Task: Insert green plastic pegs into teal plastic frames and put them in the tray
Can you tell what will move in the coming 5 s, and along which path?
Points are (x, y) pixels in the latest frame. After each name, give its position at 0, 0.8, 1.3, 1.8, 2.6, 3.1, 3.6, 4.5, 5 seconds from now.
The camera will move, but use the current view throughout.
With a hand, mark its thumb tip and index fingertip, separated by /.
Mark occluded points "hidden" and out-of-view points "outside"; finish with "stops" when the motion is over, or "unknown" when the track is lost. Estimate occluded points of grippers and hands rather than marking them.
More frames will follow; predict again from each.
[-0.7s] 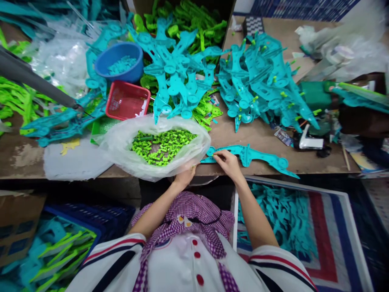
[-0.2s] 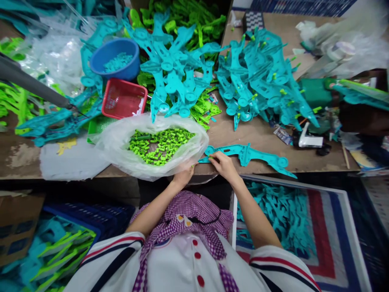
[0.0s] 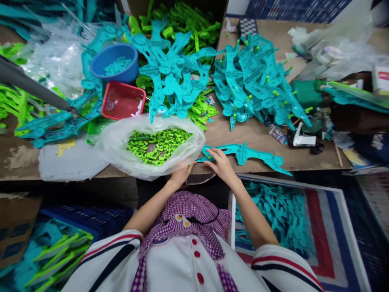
teal plastic frame: (242, 153) (242, 153) (244, 152) (232, 151) (232, 150) (232, 149) (309, 64) hidden hidden
teal plastic frame: hidden hidden hidden hidden hidden hidden hidden (170, 64) (208, 79)
small handful of green pegs: hidden (193, 166) hidden hidden hidden hidden (195, 176) (169, 194) (176, 188)
green plastic peg: hidden hidden (273, 153) (283, 162) (278, 159) (275, 158) hidden hidden hidden
left hand: (195, 161)/(193, 158) (200, 169)/(197, 147) (244, 154)/(245, 140) (231, 156)/(227, 151) (231, 156)/(226, 152) (233, 155)/(230, 152) (202, 174)/(210, 163) (179, 182)/(180, 184) (181, 178)/(184, 180)
right hand: (205, 159)/(204, 153) (198, 169)/(196, 163) (274, 147)/(276, 152) (285, 157)/(284, 160) (269, 158)/(266, 160) (271, 165)/(275, 156) (302, 126)/(328, 121) (173, 86)/(172, 78) (236, 132)/(238, 133)

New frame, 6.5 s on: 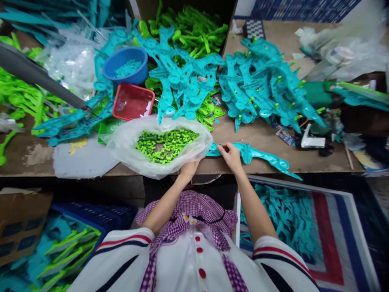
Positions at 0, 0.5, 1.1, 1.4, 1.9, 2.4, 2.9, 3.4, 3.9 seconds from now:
small handful of green pegs: hidden hidden hidden hidden (185, 177) (235, 152) hidden hidden hidden
left hand: (204, 155)/(202, 147) (205, 156)/(203, 148) (205, 156)/(204, 149) (205, 156)/(203, 150) (180, 171)/(188, 167) (251, 146)/(251, 146) (249, 153)/(248, 148) stops
right hand: (217, 143)/(220, 148) (217, 146)/(219, 149) (213, 149)/(214, 152) (215, 149)/(216, 150) (182, 187)/(180, 183) (296, 161)/(292, 160) (302, 158)/(300, 170) (300, 164)/(296, 164) (294, 163)/(292, 167)

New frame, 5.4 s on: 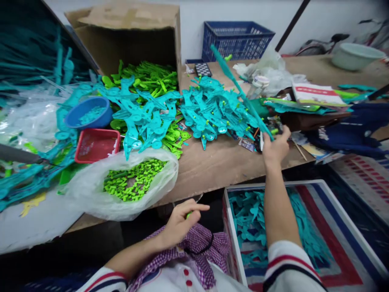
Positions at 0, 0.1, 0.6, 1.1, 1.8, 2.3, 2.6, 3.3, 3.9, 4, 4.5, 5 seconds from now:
teal plastic frame: (244, 97) (245, 88) hidden hidden hidden hidden hidden hidden hidden hidden hidden hidden
teal plastic frame: hidden hidden hidden hidden (148, 113) (200, 176) (223, 186) (224, 178) (223, 178) (222, 178) (221, 178) (219, 176)
small handful of green pegs: (188, 216) (181, 213) (153, 200) hidden hidden hidden hidden hidden hidden hidden hidden hidden
green plastic peg: hidden hidden hidden (151, 163) (199, 180) (194, 192) (223, 210) (223, 157) (187, 168) (186, 169) (183, 171) hidden
left hand: (198, 215)/(207, 211) (187, 205)/(197, 203) (147, 188)/(159, 185) unknown
right hand: (264, 135)/(278, 129) (258, 119)/(269, 113) (160, 200)/(154, 191) (151, 165)/(161, 165) (195, 182)/(201, 181) (198, 195)/(201, 194) (227, 215)/(230, 216) (222, 163)/(224, 161) (188, 168)/(189, 169) (188, 169)/(190, 171) (186, 173)/(187, 172) (184, 172)/(182, 170)

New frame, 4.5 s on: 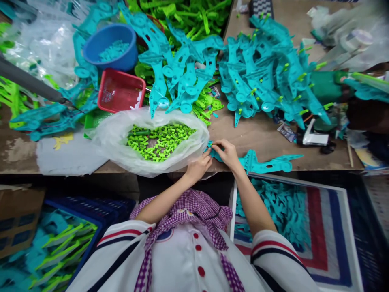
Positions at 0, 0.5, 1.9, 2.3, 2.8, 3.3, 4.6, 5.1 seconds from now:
teal plastic frame: hidden hidden hidden hidden hidden hidden (172, 61) (246, 137)
left hand: (211, 160)/(211, 160) (211, 158)/(214, 152) (243, 162)/(249, 153) (243, 163)/(250, 153) (242, 166)/(247, 156) (240, 174)/(251, 155) (156, 120)/(162, 106) (174, 150)/(176, 135)
right hand: (212, 146)/(212, 146) (210, 145)/(207, 143) (291, 144)/(288, 149) (282, 144)/(282, 148) (275, 160)/(285, 149) unknown

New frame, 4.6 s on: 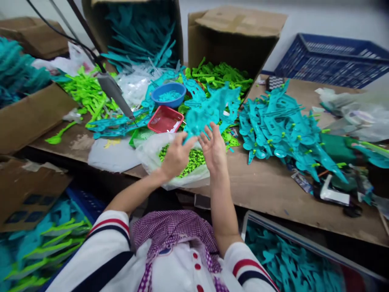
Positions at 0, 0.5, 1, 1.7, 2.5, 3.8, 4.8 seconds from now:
teal plastic frame: (213, 109) (259, 173) (261, 180) (266, 193) (263, 191) (270, 193) (262, 192)
handful of green pegs: hidden hidden hidden (180, 157) (184, 181) (222, 179) (214, 179)
left hand: (192, 141)/(198, 133) (191, 168)/(196, 156) (190, 162)/(191, 158) (190, 149)/(191, 155) (196, 167)/(200, 172) (225, 171)/(230, 170) (219, 171)/(223, 169)
right hand: (214, 123)/(207, 116) (261, 201)/(258, 199) unknown

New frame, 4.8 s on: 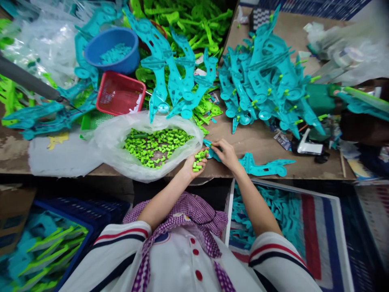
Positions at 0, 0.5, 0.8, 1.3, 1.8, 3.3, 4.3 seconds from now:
teal plastic frame: (248, 164) (246, 158) (246, 158) (246, 158) (244, 159) (245, 158) (263, 81)
handful of green pegs: (199, 161) (200, 157) (208, 166) (238, 145) (236, 147) (235, 156) (168, 202)
left hand: (203, 152)/(207, 148) (203, 149)/(207, 145) (214, 153)/(219, 149) (245, 137)/(253, 133) (243, 140)/(250, 138) (243, 147)/(250, 146) (178, 189)/(182, 189)
right hand: (213, 148)/(211, 147) (210, 144)/(206, 138) (220, 155)/(217, 152) (292, 154)/(290, 151) (285, 154)/(281, 152) (249, 168)/(252, 151) (244, 61)/(250, 63)

